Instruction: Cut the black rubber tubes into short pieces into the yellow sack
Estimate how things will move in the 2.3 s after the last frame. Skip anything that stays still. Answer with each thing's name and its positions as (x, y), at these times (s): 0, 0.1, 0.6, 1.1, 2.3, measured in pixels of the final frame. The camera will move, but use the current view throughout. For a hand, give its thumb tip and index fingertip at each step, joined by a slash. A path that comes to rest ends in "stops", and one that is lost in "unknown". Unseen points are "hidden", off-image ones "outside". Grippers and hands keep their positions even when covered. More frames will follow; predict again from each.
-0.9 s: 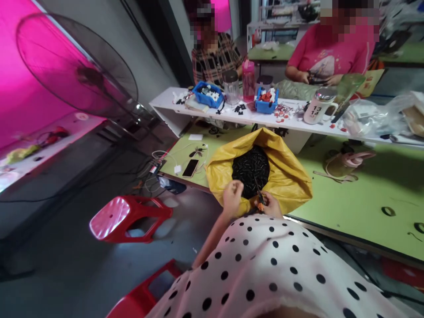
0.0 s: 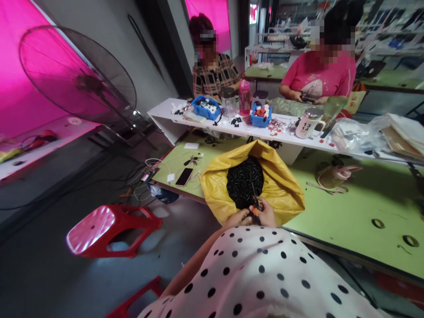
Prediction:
bunch of long black rubber tubes: (245, 216) (246, 209) (241, 185) (238, 188) (237, 188)
left hand: (253, 218)/(255, 216) (250, 209)/(253, 209) (243, 186)/(243, 185) (242, 188)/(241, 188) (241, 187)/(242, 188)

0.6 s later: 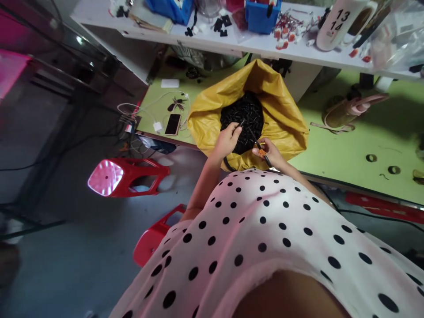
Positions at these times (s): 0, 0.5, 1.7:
black and orange scissors: (260, 150) (256, 144) (251, 142)
right hand: (250, 151)/(257, 146) (246, 148)/(253, 143) (241, 144)/(251, 143)

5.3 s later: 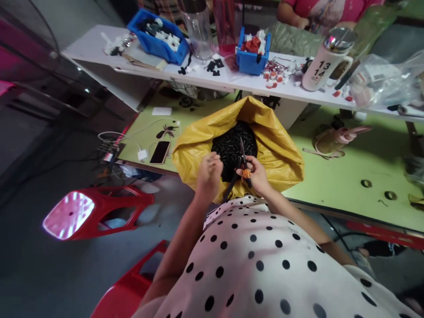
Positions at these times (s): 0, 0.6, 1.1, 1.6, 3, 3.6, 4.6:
black and orange scissors: (245, 168) (249, 168) (252, 182) (249, 177) (250, 174) (253, 163) (249, 180)
bunch of long black rubber tubes: (229, 188) (233, 170) (228, 169) (230, 171) (225, 169) (235, 176) (229, 172)
left hand: (223, 162)/(220, 154) (236, 173)/(234, 171) (231, 170)/(233, 164) (232, 173)/(236, 168) (229, 170)/(232, 165) (240, 178)/(240, 175) (233, 174)/(236, 169)
right hand: (233, 172)/(242, 161) (238, 169)/(247, 159) (241, 186)/(247, 179) (237, 181)/(246, 177) (236, 177)/(245, 174) (240, 164)/(247, 156) (238, 186)/(247, 179)

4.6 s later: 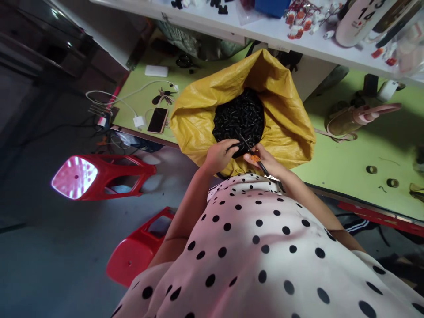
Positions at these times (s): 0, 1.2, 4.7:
black and orange scissors: (254, 155) (254, 162) (236, 166)
bunch of long black rubber tubes: (233, 146) (232, 147) (219, 159)
left hand: (237, 148)/(241, 144) (235, 146)/(239, 144) (232, 148)/(215, 152)

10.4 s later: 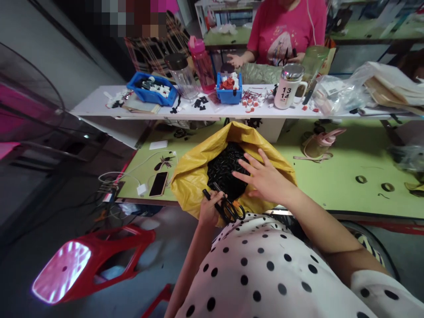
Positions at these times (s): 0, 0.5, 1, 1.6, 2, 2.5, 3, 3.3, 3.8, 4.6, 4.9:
right hand: (242, 193)/(235, 176) (296, 194)/(302, 216) (401, 170)/(370, 177) (327, 173)/(323, 165) (284, 182)/(289, 198) (252, 188)/(266, 203) (251, 186)/(254, 196) (270, 165)/(267, 160) (317, 116)/(263, 130) (304, 96)/(300, 117) (350, 7)/(358, 28)

